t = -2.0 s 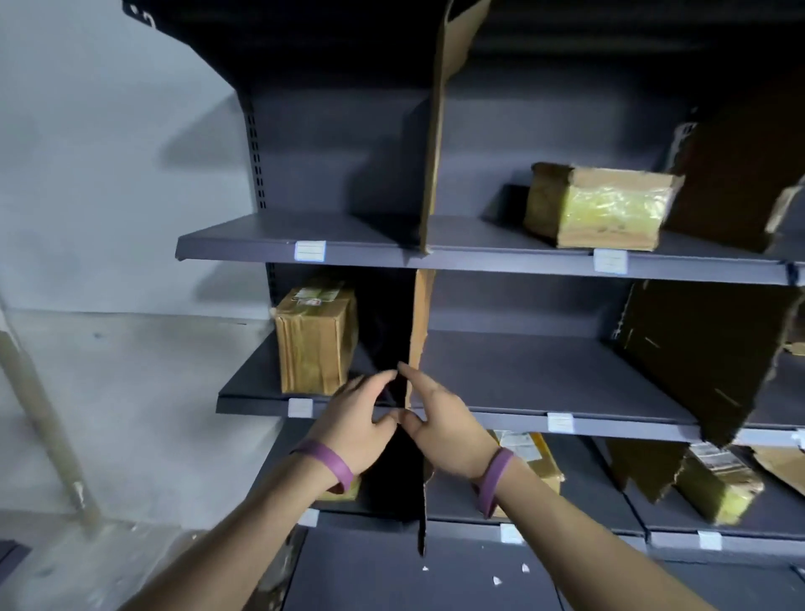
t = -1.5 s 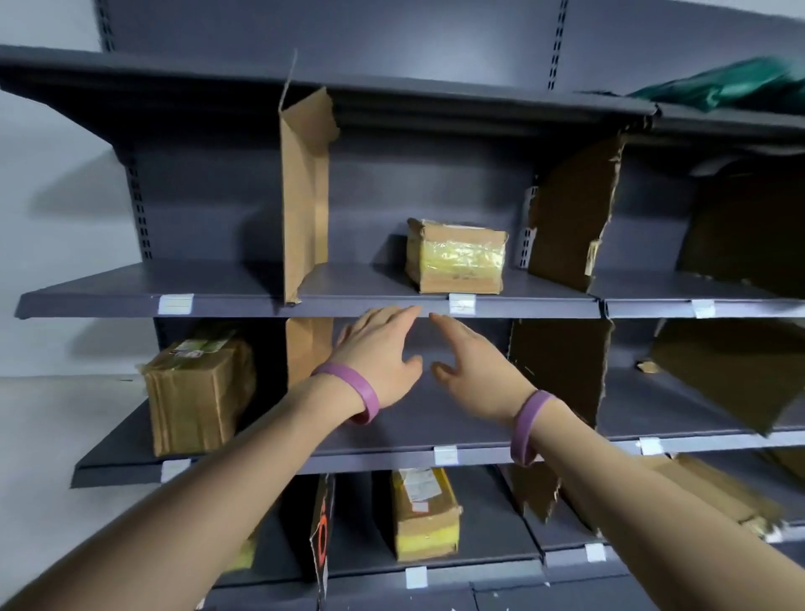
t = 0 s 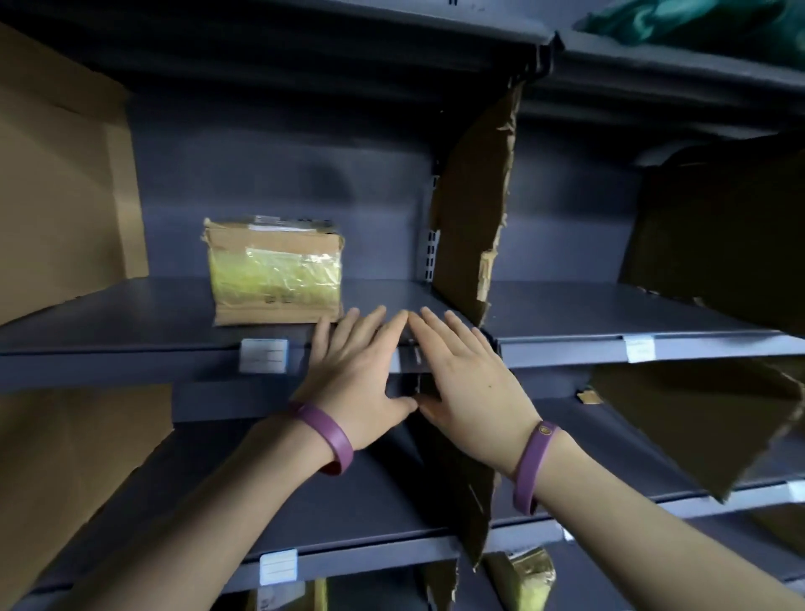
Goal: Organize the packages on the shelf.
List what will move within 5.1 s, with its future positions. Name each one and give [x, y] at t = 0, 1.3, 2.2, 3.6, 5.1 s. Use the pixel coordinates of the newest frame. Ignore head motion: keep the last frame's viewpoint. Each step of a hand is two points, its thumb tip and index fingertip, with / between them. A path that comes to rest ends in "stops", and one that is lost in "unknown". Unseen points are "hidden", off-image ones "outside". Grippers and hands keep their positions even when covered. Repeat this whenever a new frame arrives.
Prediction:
left hand: [422, 388]/[408, 293] outside outside outside outside
right hand: [412, 389]/[406, 306] outside outside outside outside

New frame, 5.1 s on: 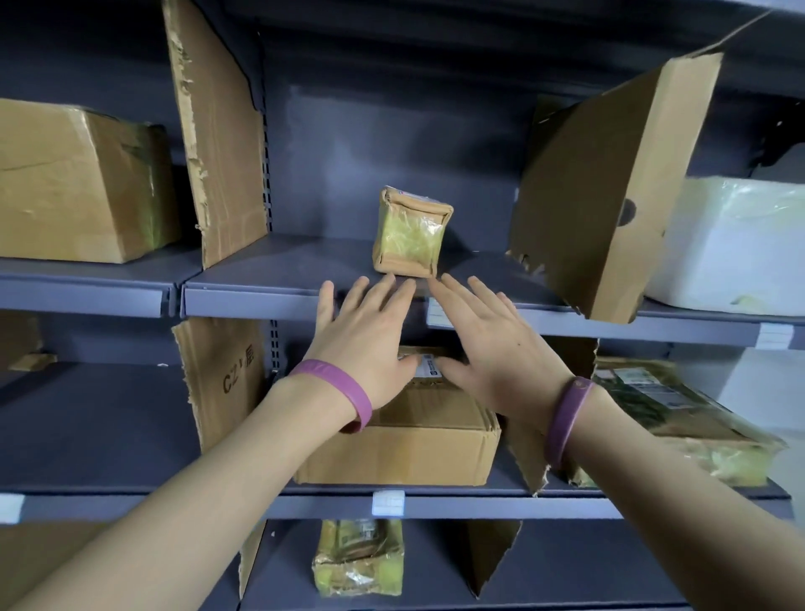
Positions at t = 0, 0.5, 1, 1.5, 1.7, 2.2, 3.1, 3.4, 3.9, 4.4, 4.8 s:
left hand: [423, 339]/[411, 264] [518, 491]/[493, 410] [472, 532]/[455, 460] [477, 526]/[467, 455] [464, 521]/[457, 451] [459, 514]/[448, 447] outside [752, 370]/[763, 303] [708, 360]/[718, 297] [698, 458]/[715, 394] [639, 527]/[637, 461]
right hand: [434, 353]/[429, 272] [582, 497]/[565, 413] [668, 538]/[651, 467] [674, 524]/[653, 461] [671, 527]/[648, 461] [675, 510]/[651, 457] outside outside outside/[798, 303] outside/[786, 397] [770, 526]/[741, 465]

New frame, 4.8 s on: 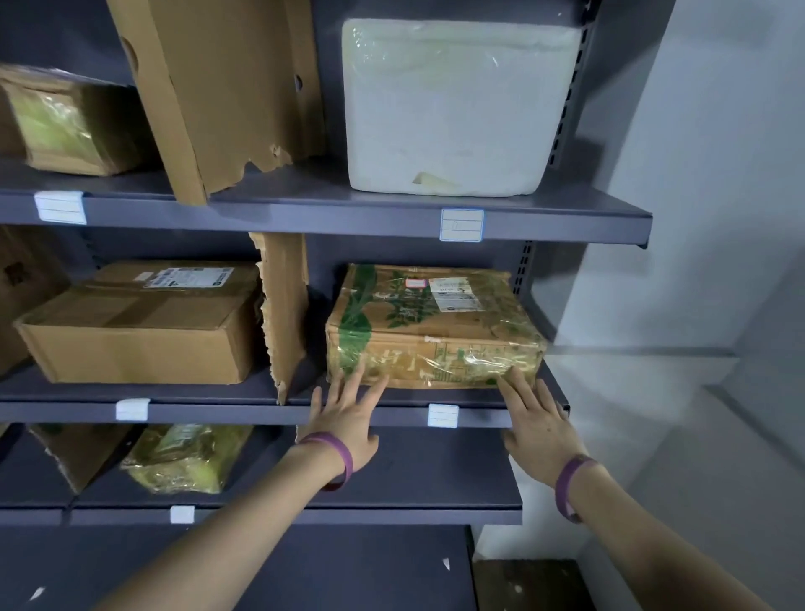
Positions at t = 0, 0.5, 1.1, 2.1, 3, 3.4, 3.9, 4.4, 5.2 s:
left hand: [369, 430]/[385, 369] [373, 455]/[380, 394] [169, 465]/[167, 401] [58, 480]/[85, 427] [125, 501]/[147, 451] [43, 561]/[66, 504] outside outside outside
right hand: [511, 431]/[502, 373] [462, 446]/[442, 395] [248, 479]/[220, 420] [152, 513]/[140, 460] [190, 487]/[194, 445] [88, 551]/[89, 502] outside outside outside

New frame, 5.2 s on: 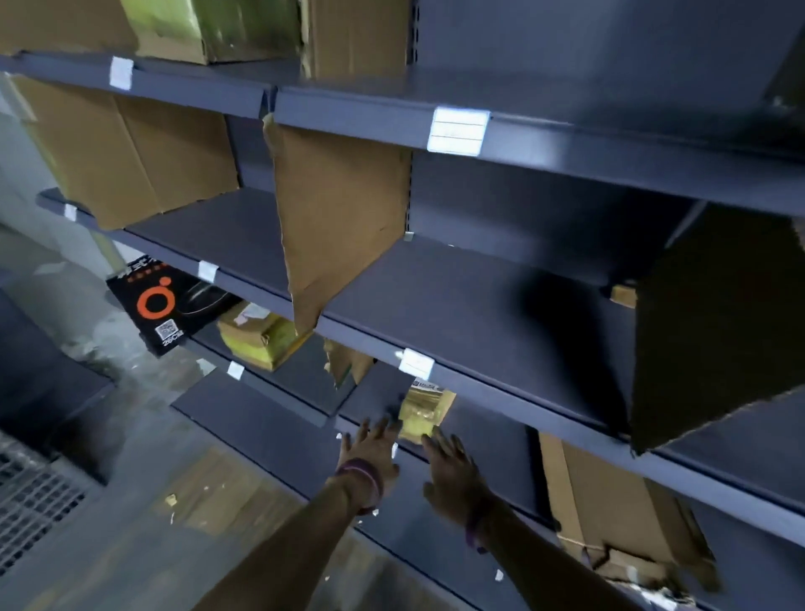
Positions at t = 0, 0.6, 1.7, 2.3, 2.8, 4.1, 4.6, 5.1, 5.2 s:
left hand: [394, 462]/[396, 417] [392, 439]/[415, 402] [276, 438]/[289, 398] [160, 376]/[186, 345] [189, 343]/[210, 318] [121, 372]/[154, 345] [28, 346]/[59, 317] [56, 299]/[82, 277] [64, 294]/[90, 273]
right hand: [427, 481]/[423, 430] [424, 453]/[428, 406] [306, 459]/[312, 413] [188, 398]/[208, 360] [212, 357]/[231, 322] [138, 374]/[164, 341] [26, 354]/[57, 319] [77, 313]/[102, 290] [85, 308]/[110, 286]

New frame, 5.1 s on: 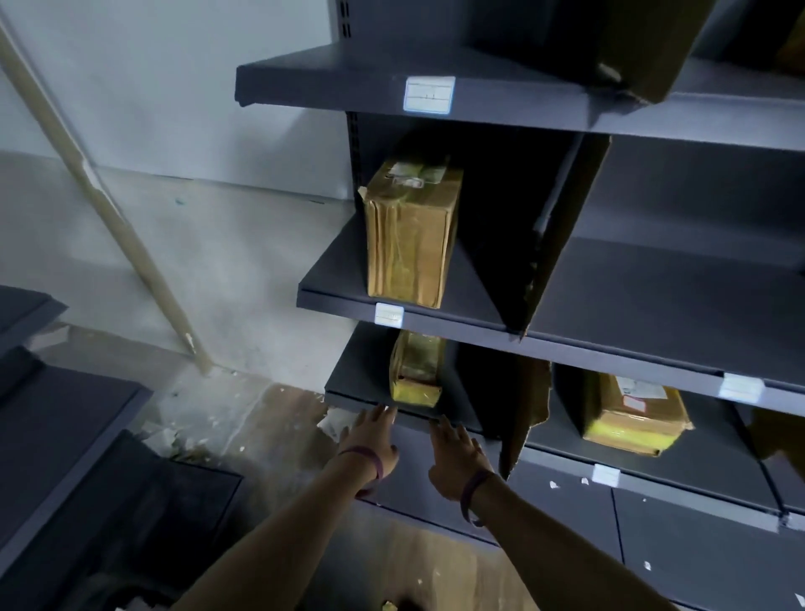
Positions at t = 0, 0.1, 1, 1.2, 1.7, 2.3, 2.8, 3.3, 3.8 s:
left hand: [392, 446]/[393, 401] [391, 434]/[393, 390] [389, 392]/[401, 361] [388, 388]/[403, 356] [396, 392]/[410, 355] [375, 343]/[391, 308] [367, 330]/[384, 277] [384, 312]/[397, 265] [399, 326]/[413, 275]
right hand: [438, 462]/[434, 415] [435, 450]/[432, 405] [426, 406]/[428, 370] [425, 401]/[424, 364] [402, 394]/[418, 354] [373, 368]/[390, 318] [398, 348]/[399, 286] [415, 323]/[409, 270] [419, 340]/[423, 281]

